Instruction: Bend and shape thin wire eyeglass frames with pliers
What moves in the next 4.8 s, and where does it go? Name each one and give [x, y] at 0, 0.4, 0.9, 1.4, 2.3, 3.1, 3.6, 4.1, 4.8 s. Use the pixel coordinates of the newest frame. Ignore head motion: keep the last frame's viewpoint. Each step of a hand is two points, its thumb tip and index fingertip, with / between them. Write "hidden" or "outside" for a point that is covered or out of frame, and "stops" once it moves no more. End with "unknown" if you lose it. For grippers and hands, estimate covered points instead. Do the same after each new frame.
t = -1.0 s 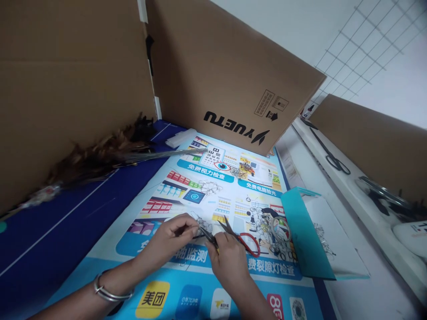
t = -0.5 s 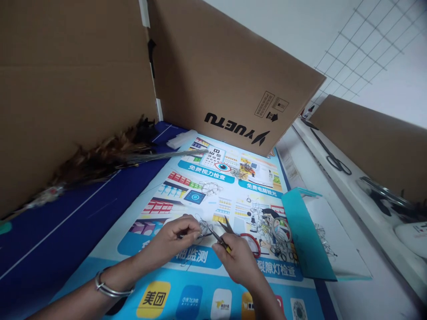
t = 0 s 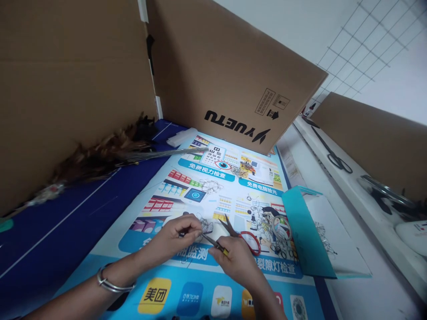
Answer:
small yellow-handled pliers: [216, 244] [216, 238] [214, 242] [216, 240] [214, 241] [215, 241] [213, 246] [212, 246] [229, 232]
thin wire frame: [203, 232] [204, 229] [205, 231] [203, 230] [204, 234] [204, 234] [201, 246] [201, 247] [204, 232]
left hand: [199, 230]/[199, 236] [201, 224]/[200, 230] [202, 231]/[206, 232] [200, 226]/[198, 236] [203, 238]/[192, 245] [202, 236]/[192, 243] [201, 245]/[192, 252] [201, 244]/[195, 249] [197, 233]/[193, 235]
right hand: [211, 249]/[223, 257] [217, 244]/[222, 244] [208, 248]/[216, 258] [213, 244]/[218, 248] [213, 246]/[219, 248] [214, 245]/[219, 247] [210, 250]/[216, 251] [210, 251]/[217, 253] [224, 235]/[229, 244]

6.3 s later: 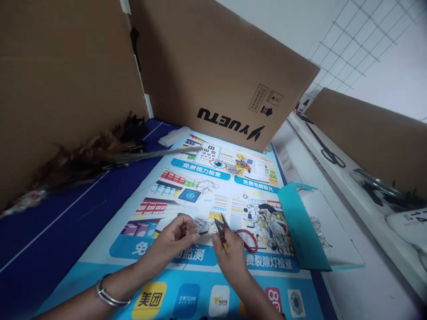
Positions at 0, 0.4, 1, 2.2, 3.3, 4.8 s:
left hand: [198, 232]/[194, 231] [195, 232]/[192, 222] [194, 230]/[195, 226] [186, 223]/[188, 218] [190, 228]/[190, 219] [192, 227]/[198, 221]

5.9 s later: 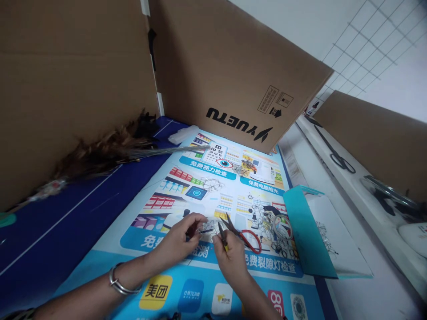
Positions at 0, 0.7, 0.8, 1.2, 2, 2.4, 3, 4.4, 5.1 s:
thin wire frame: [207, 229] [207, 228] [207, 228] [206, 227] [208, 228] [207, 228] [206, 227] [166, 202] [173, 209]
left hand: [198, 233]/[206, 222] [201, 220]/[204, 226] [200, 218]/[204, 223] [199, 219]/[201, 218] [200, 220]/[204, 227] [201, 222]/[199, 233] [199, 223]/[196, 233] [160, 188]/[159, 194] [167, 196]/[166, 203]
right hand: [217, 237]/[218, 245] [217, 237]/[219, 246] [216, 237]/[219, 246] [218, 237]/[218, 244] [221, 235]/[219, 239] [222, 233]/[221, 238] [221, 234]/[220, 239] [216, 239]/[224, 234] [217, 240]/[219, 235]

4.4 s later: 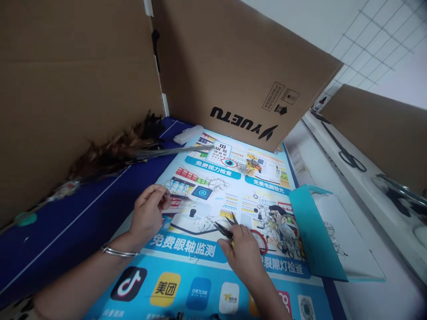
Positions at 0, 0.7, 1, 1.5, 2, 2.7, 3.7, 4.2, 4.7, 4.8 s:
small yellow-handled pliers: [225, 231] [221, 233] [209, 254] [214, 241] [218, 239] [230, 226] [223, 217] [225, 221] stops
thin wire frame: [173, 202] [180, 209] [182, 214] [184, 211] [185, 207] [194, 233] [199, 232] [206, 222] [212, 220] [213, 220]
left hand: [167, 189]/[167, 194] [174, 196]/[173, 202] [177, 201]/[175, 208] [180, 200]/[179, 204] [179, 197]/[178, 204] [190, 228]/[179, 236] [191, 239]/[185, 245] [201, 219]/[201, 222] [206, 217]/[212, 219] [208, 216]/[211, 220]
right hand: [223, 238]/[230, 233] [223, 240]/[225, 235] [212, 261]/[218, 252] [221, 247]/[225, 241] [223, 244]/[227, 239] [233, 230]/[238, 227] [227, 223]/[231, 218] [226, 226]/[230, 220] [224, 228]/[226, 231] [225, 228]/[227, 232]

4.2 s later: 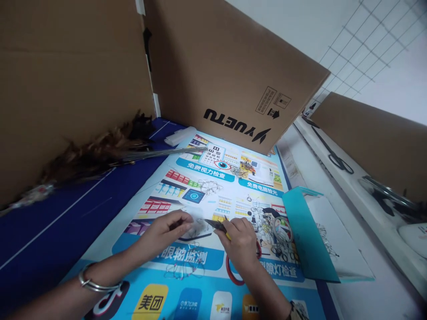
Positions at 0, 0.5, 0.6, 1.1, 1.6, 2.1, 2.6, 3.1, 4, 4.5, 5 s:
small yellow-handled pliers: [218, 226] [218, 228] [218, 228] [220, 227] [216, 230] [218, 231] [217, 232] [222, 231] [215, 238] [213, 242] [213, 242]
thin wire frame: [197, 228] [203, 225] [204, 225] [203, 222] [202, 226] [201, 226] [202, 224] [204, 227] [204, 234] [203, 240] [204, 239]
left hand: [192, 224]/[192, 227] [197, 222]/[204, 223] [199, 221]/[203, 224] [201, 215]/[199, 221] [206, 220]/[199, 224] [201, 221]/[199, 223] [191, 224]/[200, 222] [195, 219]/[205, 218] [200, 226]/[199, 231] [201, 232]/[201, 236] [203, 231]/[204, 235]
right hand: [219, 231]/[223, 224] [216, 233]/[219, 236] [217, 233]/[220, 237] [220, 232]/[223, 225] [216, 235]/[219, 230] [219, 237]/[221, 231] [217, 238]/[222, 249] [222, 237]/[225, 230] [216, 246]/[221, 254] [213, 250]/[220, 258] [213, 249]/[219, 260]

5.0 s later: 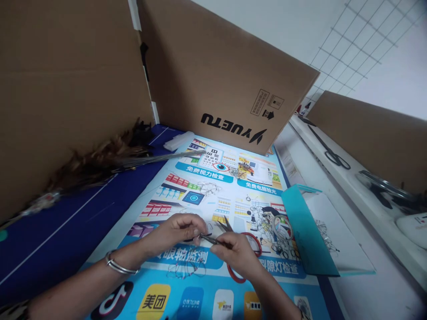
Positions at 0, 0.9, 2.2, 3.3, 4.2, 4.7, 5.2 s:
small yellow-handled pliers: [212, 240] [219, 232] [219, 235] [234, 235] [225, 229] stops
thin wire frame: [203, 237] [206, 230] [201, 230] [209, 237] [213, 236] [211, 234] [210, 233]
left hand: [201, 230]/[203, 234] [204, 224]/[200, 233] [198, 225]/[193, 235] [205, 239]/[196, 248] [210, 229]/[205, 235] [206, 235]/[205, 233] [202, 233]/[203, 229]
right hand: [212, 247]/[219, 257] [219, 238]/[223, 243] [216, 240]/[222, 245] [234, 242]/[238, 250] [223, 236]/[231, 247] [221, 239]/[226, 251] [222, 238]/[227, 250]

